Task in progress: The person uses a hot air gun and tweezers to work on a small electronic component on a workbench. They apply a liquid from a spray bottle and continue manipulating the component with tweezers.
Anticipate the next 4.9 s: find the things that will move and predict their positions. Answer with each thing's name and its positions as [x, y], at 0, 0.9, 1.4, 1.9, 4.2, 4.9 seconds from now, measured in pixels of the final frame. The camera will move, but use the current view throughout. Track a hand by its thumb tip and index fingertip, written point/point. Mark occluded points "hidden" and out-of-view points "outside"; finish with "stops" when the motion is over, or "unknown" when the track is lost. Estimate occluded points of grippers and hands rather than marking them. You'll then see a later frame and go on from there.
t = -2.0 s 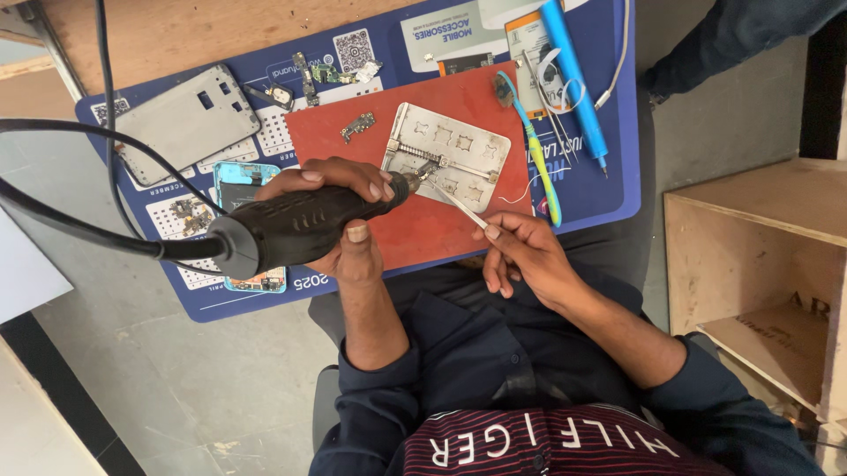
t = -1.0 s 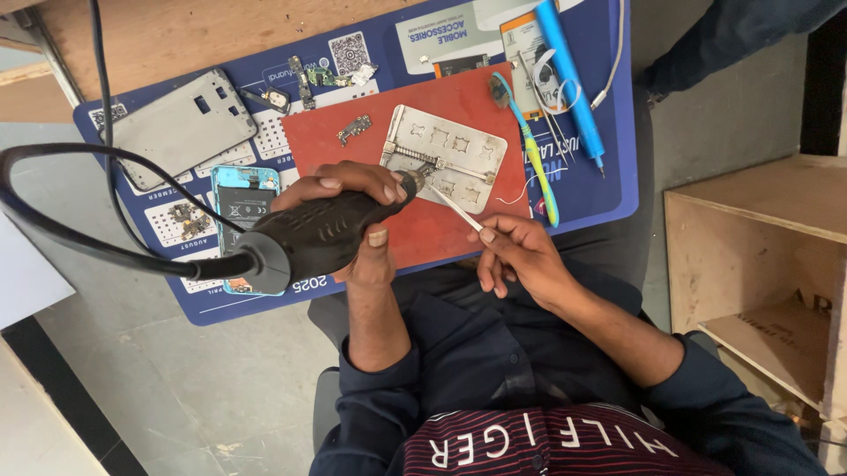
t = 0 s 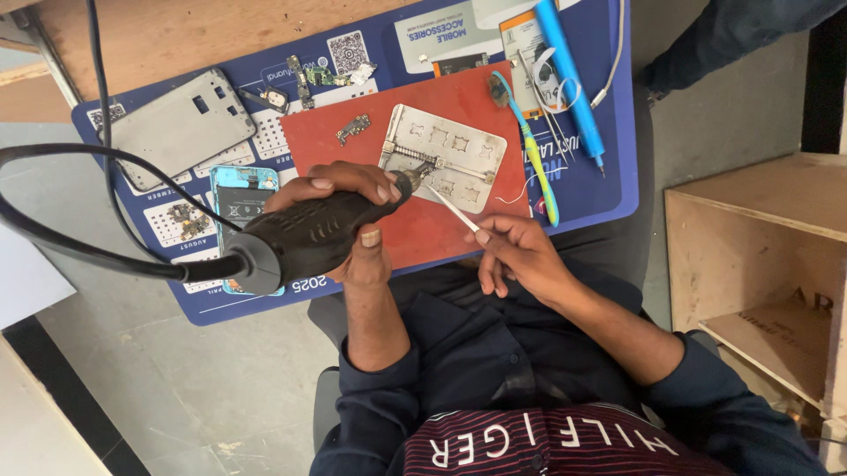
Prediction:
black hot air gun: [312, 233] [310, 233] [284, 271] [175, 351] outside outside
straight silver tweezers: [461, 214] [461, 214] [463, 212] [465, 231] [462, 230] [472, 224]
left hand: [375, 227]/[321, 186] [372, 225]/[317, 183] [340, 271]/[279, 221] [168, 398]/[107, 343] outside outside
right hand: [483, 236]/[470, 242] [481, 233]/[468, 239] [487, 235]/[473, 241] [492, 251]/[479, 259] [472, 241]/[466, 250] [483, 235]/[475, 241]

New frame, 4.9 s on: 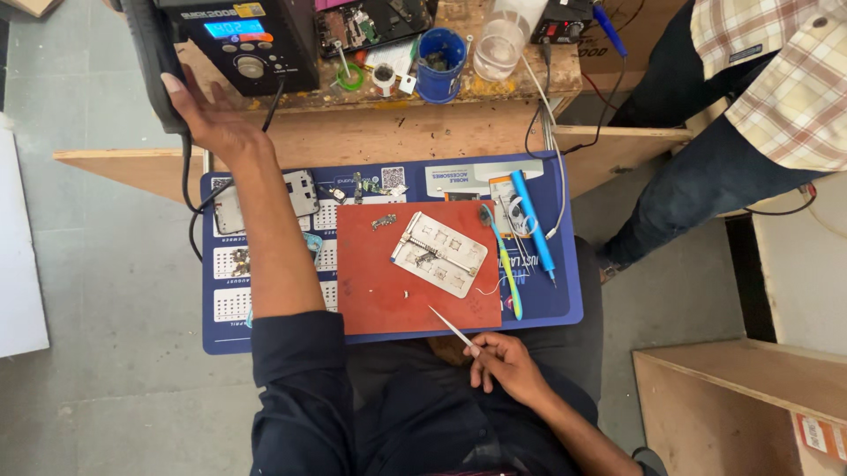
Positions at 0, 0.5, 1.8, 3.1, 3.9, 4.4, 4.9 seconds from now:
straight silver tweezers: [455, 331] [458, 329] [470, 323] [498, 289] [488, 283] [493, 272] [510, 294]
left hand: [115, 37]/[117, 7] [199, 90]/[172, 63] [387, 339]/[386, 324] [387, 348]/[385, 329] stops
right hand: [464, 342]/[456, 348] [466, 341]/[457, 348] [478, 346]/[470, 358] [508, 299]/[506, 290] [524, 300]/[504, 289] [522, 287]/[507, 277] [539, 299]/[522, 291]

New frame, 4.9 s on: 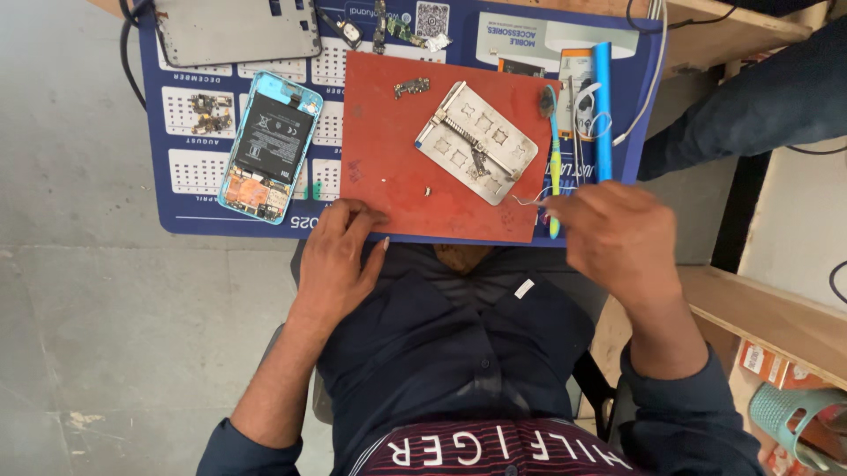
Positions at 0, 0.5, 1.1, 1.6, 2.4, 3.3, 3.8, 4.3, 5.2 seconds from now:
straight silver tweezers: [536, 204] [513, 186] [501, 188] [508, 179] [521, 187] [523, 182] [544, 168] [545, 168] [547, 158]
small dark circuit board: [412, 87] [412, 87] [412, 87] [412, 87] [412, 87] [414, 93] [412, 136] [445, 168] [472, 152]
left hand: [382, 244]/[382, 219] [382, 244]/[382, 219] [383, 243]/[381, 217] [384, 242]/[382, 217] [377, 225]/[378, 213] [413, 116]/[400, 97] [397, 149]/[390, 144] [427, 181]/[422, 172] [454, 166]/[449, 171]
right hand: [567, 214]/[552, 202] [543, 209]/[531, 196] [507, 227]/[502, 222] [508, 218]/[501, 209] [531, 219]/[524, 206] [545, 204]/[544, 188] [570, 189]/[567, 159] stops

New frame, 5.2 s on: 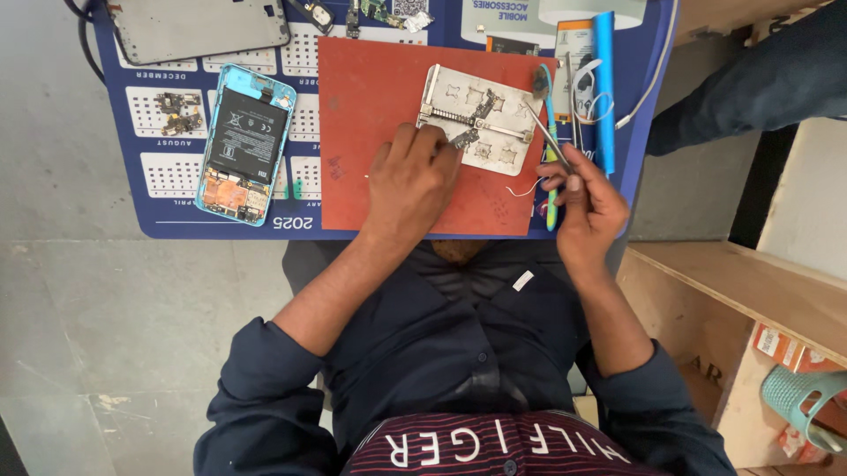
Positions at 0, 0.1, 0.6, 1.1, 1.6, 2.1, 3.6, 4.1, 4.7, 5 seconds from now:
straight silver tweezers: [549, 139] [541, 143] [534, 144] [534, 148] [576, 139] [546, 173] [468, 215] [469, 224] [446, 244] [434, 245]
small dark circuit board: [464, 139] [467, 139] [464, 135] [462, 139] [469, 134] [460, 146] [402, 263] [370, 232] [377, 238] [379, 241]
left hand: [449, 152]/[444, 157] [460, 155]/[450, 152] [459, 148]/[451, 140] [461, 149]/[450, 144] [466, 149]/[460, 137] [449, 155]/[446, 154] [392, 271]/[393, 267] [370, 228]/[363, 226] [378, 234]/[370, 228] [383, 238]/[377, 231]
right hand: [570, 172]/[567, 144] [565, 172]/[560, 144] [556, 168]/[550, 143] [556, 173]/[550, 147] [574, 175]/[574, 140] [549, 186]/[549, 176] [473, 223]/[477, 194] [468, 221]/[476, 203] [457, 221]/[456, 206] [451, 217]/[449, 203]

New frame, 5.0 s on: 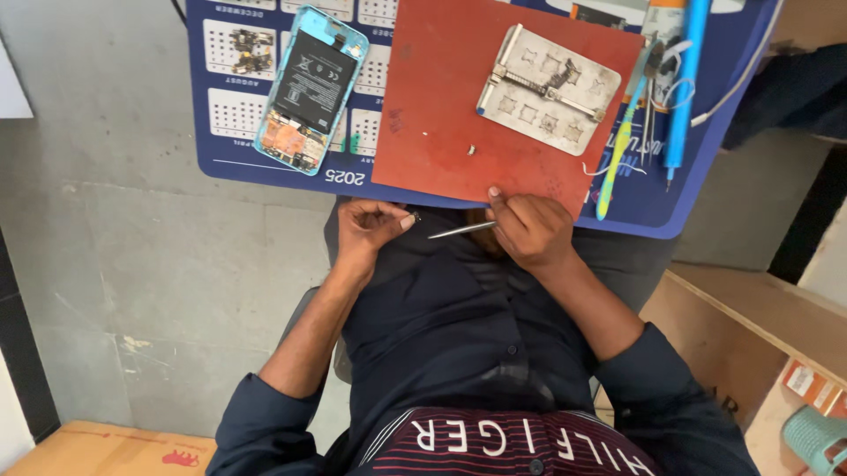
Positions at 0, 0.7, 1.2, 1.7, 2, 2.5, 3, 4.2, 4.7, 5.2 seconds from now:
straight silver tweezers: [470, 229] [480, 223] [476, 233] [557, 113] [559, 102] [450, 220] [448, 226] [573, 100] [583, 100] [596, 108]
metal circuit board holder: [549, 90] [549, 90] [549, 90] [549, 90] [549, 90] [549, 90] [549, 90] [549, 90] [564, 82] [579, 91]
small dark circuit board: [416, 217] [421, 214] [423, 198] [429, 197] [433, 192] [433, 189] [437, 191] [436, 200] hidden hidden
blue calendar desk mat: [463, 73] [462, 82] [449, 89] stops
left hand: [419, 216]/[414, 207] [419, 216]/[418, 206] [421, 196]/[422, 194] [433, 191]/[432, 193] [434, 186]/[432, 190] [435, 180]/[432, 188] [439, 179]/[442, 180] [429, 190]/[433, 191] [482, 173]/[474, 151] [484, 150]/[474, 125]
right hand: [491, 203]/[491, 187] [511, 200]/[500, 183] [497, 206]/[495, 197] [571, 116]/[569, 85] [599, 87]/[589, 76] [473, 185]/[470, 176] [472, 186]/[472, 176] [604, 86]/[593, 69] [637, 99]/[615, 82] [643, 102]/[624, 84]

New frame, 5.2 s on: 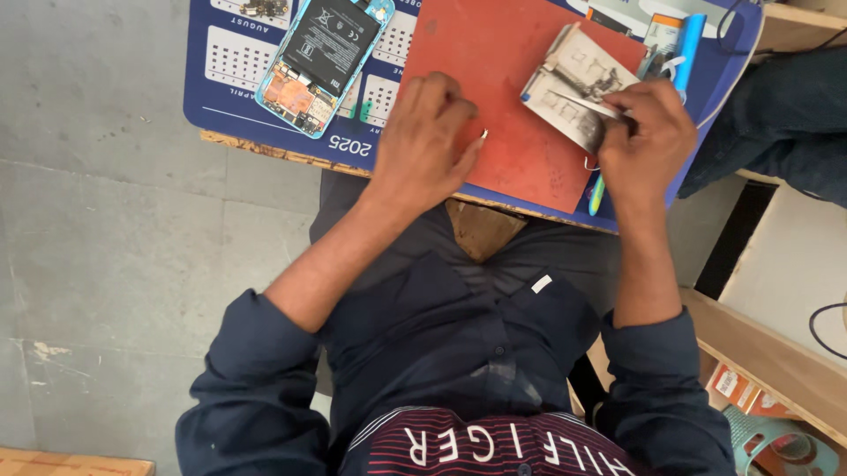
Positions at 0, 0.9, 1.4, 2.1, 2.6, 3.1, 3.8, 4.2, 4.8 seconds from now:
straight silver tweezers: [593, 106] [597, 63] stops
clear spray bottle: hidden hidden [652, 131] [544, 224] [538, 220] [534, 224] [534, 225] [533, 226] [561, 206]
left hand: [476, 144]/[470, 118] [409, 195]/[414, 172] [402, 209]/[405, 191] [406, 206]/[411, 187] [406, 209]/[412, 188] [405, 209]/[412, 188] [408, 206]/[414, 185] [452, 166]/[458, 129] [482, 207]/[474, 116]

